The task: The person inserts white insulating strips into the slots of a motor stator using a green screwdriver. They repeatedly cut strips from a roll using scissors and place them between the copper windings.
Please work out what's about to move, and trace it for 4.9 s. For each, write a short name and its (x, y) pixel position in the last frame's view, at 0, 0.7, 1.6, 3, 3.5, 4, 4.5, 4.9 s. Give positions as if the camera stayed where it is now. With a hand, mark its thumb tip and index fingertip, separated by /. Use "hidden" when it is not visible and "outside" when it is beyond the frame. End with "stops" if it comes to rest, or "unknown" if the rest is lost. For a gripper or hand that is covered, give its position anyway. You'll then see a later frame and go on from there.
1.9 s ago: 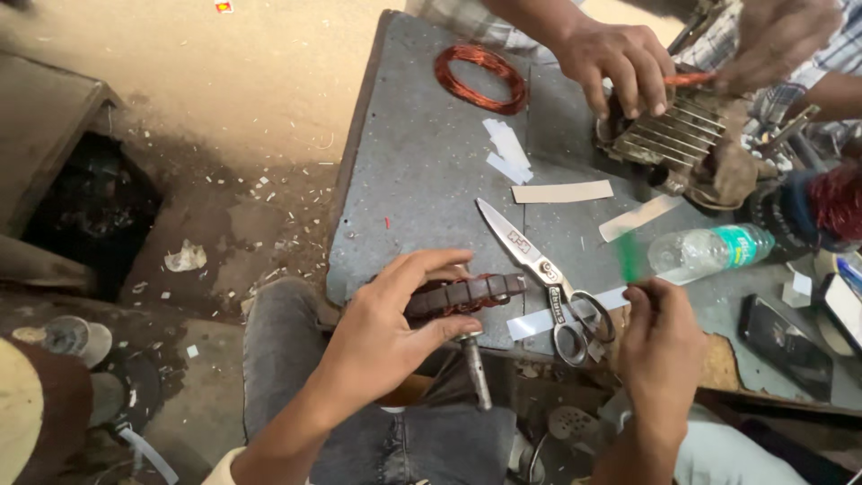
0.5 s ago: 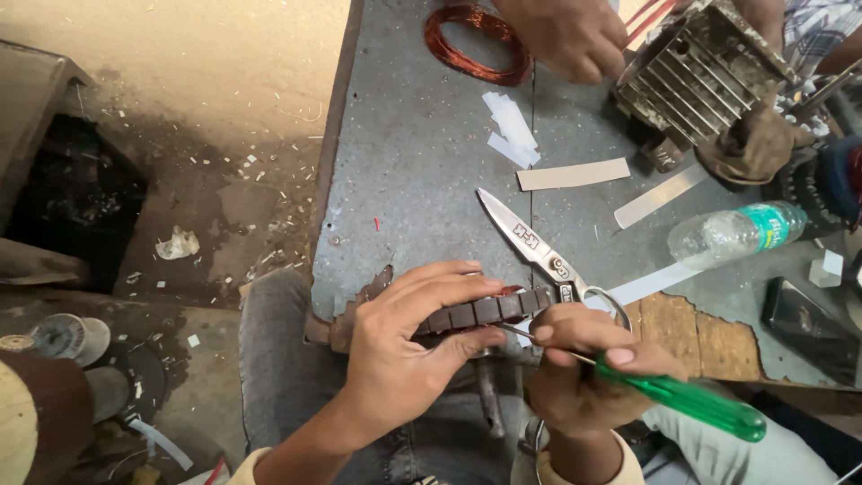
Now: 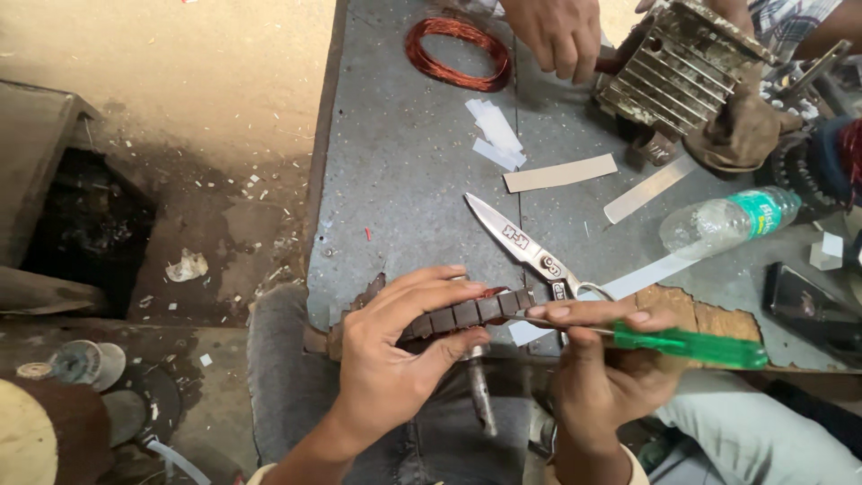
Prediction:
motor stator with copper windings and shaft: (458, 317) (456, 309) (443, 247) stops
green-handled screwdriver: (636, 338) (591, 368) (587, 248) stops
large steel scissors: (548, 265) (548, 265) (543, 274) (533, 447) (536, 431) (540, 415) (535, 425) (535, 424)
long white insulating strip: (626, 286) (626, 286) (626, 286) (622, 304) (618, 300) (628, 303) (608, 316) (603, 320)
left hand: (482, 334)/(470, 293) (474, 330)/(459, 286) (409, 316)/(407, 305) (530, 357)/(528, 323) (532, 352)/(522, 314) (531, 354)/(537, 330) (523, 360)/(516, 315) (521, 368)/(512, 325)
right hand: (585, 317)/(630, 315) (552, 345)/(570, 324) (595, 347)/(597, 303) outside/(522, 418) (512, 483)/(516, 452) (521, 475)/(522, 425) outside/(519, 411) (506, 467)/(511, 428)

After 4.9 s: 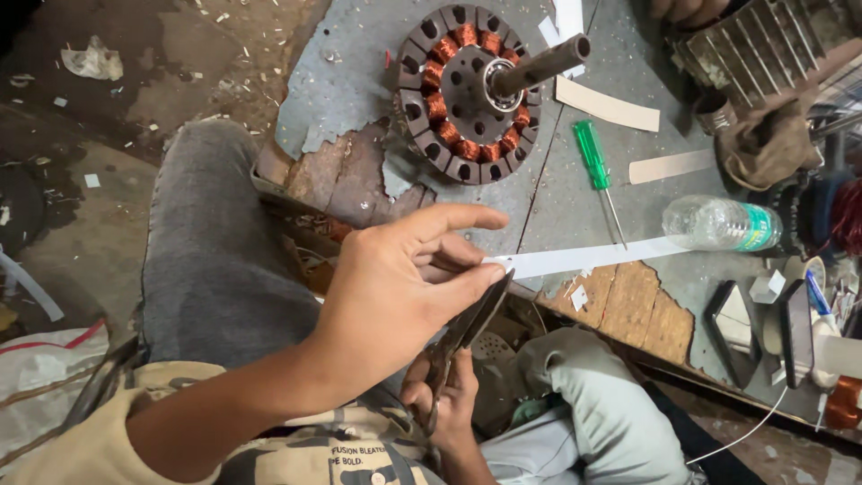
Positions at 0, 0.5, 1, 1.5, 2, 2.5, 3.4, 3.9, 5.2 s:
motor stator with copper windings and shaft: (469, 94) (469, 94) (469, 94) (469, 94) (469, 94) (469, 94) (440, 171) (430, 215) (453, 227)
large steel scissors: (450, 348) (485, 341) (481, 331) (592, 258) (601, 226) stops
long white insulating strip: (590, 256) (603, 257) (591, 255) (613, 248) stops
small white insulation piece: hidden hidden hidden (474, 279) (461, 270) (449, 132) (517, 267) (458, 254) (490, 261)
left hand: (495, 272)/(501, 224) (502, 280)/(509, 222) (490, 276)/(499, 211) (451, 295)/(464, 277) (446, 266)/(455, 253) (396, 13)/outside (427, 166)/(443, 91) (421, 235)/(441, 180) (463, 252)/(501, 195)
right hand: (407, 379)/(425, 345) (440, 405)/(464, 328) (432, 370)/(466, 316) (565, 317)/(614, 250) (599, 276)/(622, 234) (456, 160)/(471, 137) (515, 270)/(554, 267) (461, 270)/(468, 253) (482, 277)/(491, 253)

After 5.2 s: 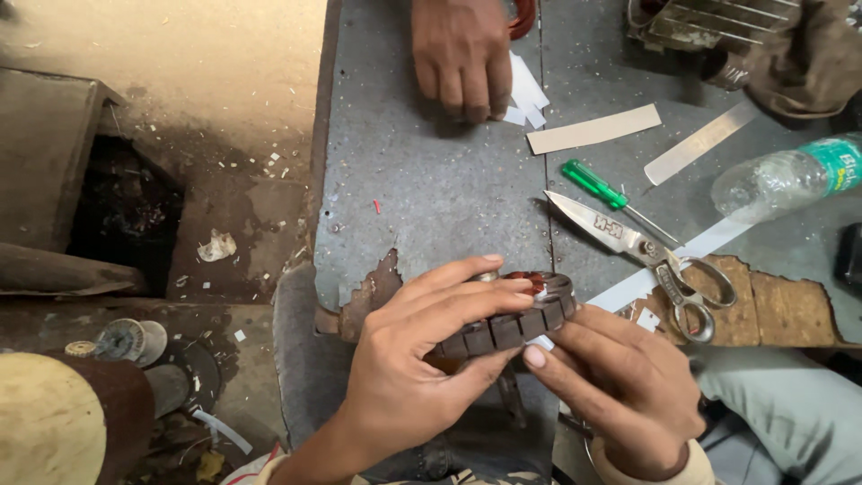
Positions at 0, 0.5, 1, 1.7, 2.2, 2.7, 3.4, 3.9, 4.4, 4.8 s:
motor stator with copper windings and shaft: (496, 323) (500, 324) (501, 329) (494, 320) (481, 292) (464, 281) (479, 275) (497, 276) (503, 277) (514, 280)
green-handled screwdriver: (620, 202) (620, 202) (620, 202) (620, 202) (620, 202) (620, 202) (620, 202) (625, 198) (846, 230) (802, 290)
small white insulation piece: (539, 345) (539, 346) (534, 353) (524, 341) (516, 305) hidden hidden hidden hidden hidden
left hand: (509, 348)/(517, 295) (510, 353)/(518, 295) (506, 362)/(523, 305) (496, 349)/(513, 294) (491, 319)/(494, 266) (479, 311)/(477, 257) (453, 329)/(405, 236) (505, 310)/(489, 255) (528, 315)/(512, 247) (536, 314)/(523, 245)
right hand: (541, 358)/(534, 342) (557, 382)/(538, 344) (554, 377)/(543, 339) (553, 368)/(538, 336) (532, 319)/(523, 312) outside (524, 283)/(530, 251) (665, 223)/(667, 202) (712, 234)/(775, 216) (698, 283)/(745, 265)

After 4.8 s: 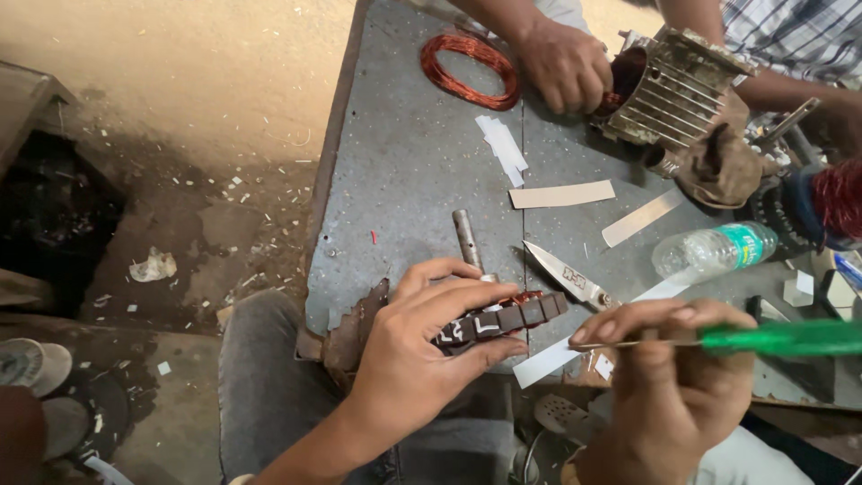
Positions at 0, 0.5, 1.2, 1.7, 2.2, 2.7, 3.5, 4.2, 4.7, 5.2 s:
motor stator with copper windings and shaft: (493, 321) (497, 321) (494, 323) (488, 321) (490, 322) (494, 328) (478, 321) (465, 329) (471, 348) (490, 340)
green-handled screwdriver: (727, 341) (677, 331) (659, 385) (698, 364) (653, 333) (642, 383) (649, 278) (620, 288) stops
small white insulation piece: hidden hidden hidden hidden hidden hidden hidden hidden outside (534, 376)
left hand: (515, 352)/(508, 289) (519, 355)/(511, 287) (520, 342)/(512, 293) (512, 339)/(506, 294) (508, 345)/(502, 298) (512, 347)/(509, 301) (498, 341)/(493, 292) (474, 350)/(473, 300) (479, 370)/(474, 319) (501, 363)/(496, 314)
right hand: (651, 331)/(685, 319) (587, 320)/(673, 304) (570, 342)/(649, 354) (633, 355)/(686, 344) (589, 318)/(641, 313) (572, 341)/(637, 346) (646, 297)/(655, 269) outside outside (532, 391)/(561, 384)

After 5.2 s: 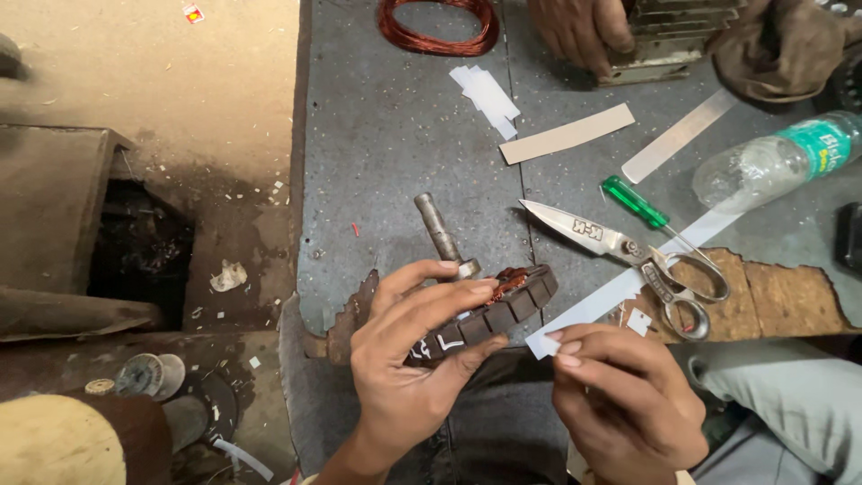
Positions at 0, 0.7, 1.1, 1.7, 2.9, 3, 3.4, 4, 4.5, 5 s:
motor stator with copper windings and shaft: (482, 317) (485, 313) (485, 316) (487, 317) (494, 328) (494, 327) (488, 340) (492, 362) (488, 362) (480, 341)
small white insulation piece: (547, 345) (523, 335) (524, 339) (526, 339) (518, 366) (517, 368) (512, 379) (504, 392) (498, 392) (488, 331)
left hand: (502, 338)/(481, 289) (499, 340)/(479, 288) (505, 341)/(483, 292) (511, 341)/(490, 291) (508, 356)/(497, 308) (506, 355)/(498, 309) (505, 380)/(500, 321) (498, 399)/(489, 350) (496, 395)/(487, 357) (506, 374)/(475, 298)
right hand: (550, 360)/(574, 352) (518, 344)/(527, 345) (529, 346)/(535, 337) (524, 349)/(525, 333) (554, 395)/(523, 351) (553, 400)/(527, 354) (524, 366)/(589, 291) (520, 366)/(533, 348) (514, 381)/(530, 350) (504, 356)/(537, 295)

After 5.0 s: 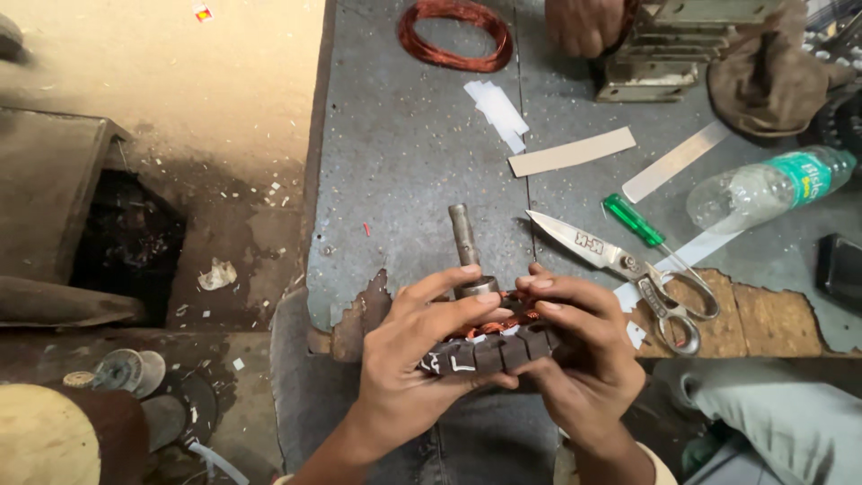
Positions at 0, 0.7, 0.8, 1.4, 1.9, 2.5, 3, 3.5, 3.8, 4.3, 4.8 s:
motor stator with copper windings and shaft: (488, 342) (470, 293) (462, 289) stops
green-handled screwdriver: (656, 240) (662, 238) (682, 223) (681, 304) (638, 280) (615, 274) (640, 346) (665, 280) (655, 248) (628, 311) (606, 321)
left hand: (511, 376)/(487, 300) (490, 320)/(443, 242) (488, 320)/(449, 240) (489, 326)/(471, 265) (488, 328)/(474, 258) (491, 323)/(474, 260) (490, 314)/(471, 265) (489, 315)/(470, 267) (489, 320)/(470, 268) (489, 318)/(471, 270) (490, 311)/(470, 263)
right hand: (510, 358)/(545, 300) (675, 243)/(681, 239) (688, 235)/(698, 228) (610, 308)/(672, 279) (555, 281)/(638, 247) (532, 283)/(601, 248) (537, 317)/(606, 312) (594, 278)/(650, 268) (588, 266)/(639, 251) (574, 300)/(590, 291) (549, 299)/(551, 299)

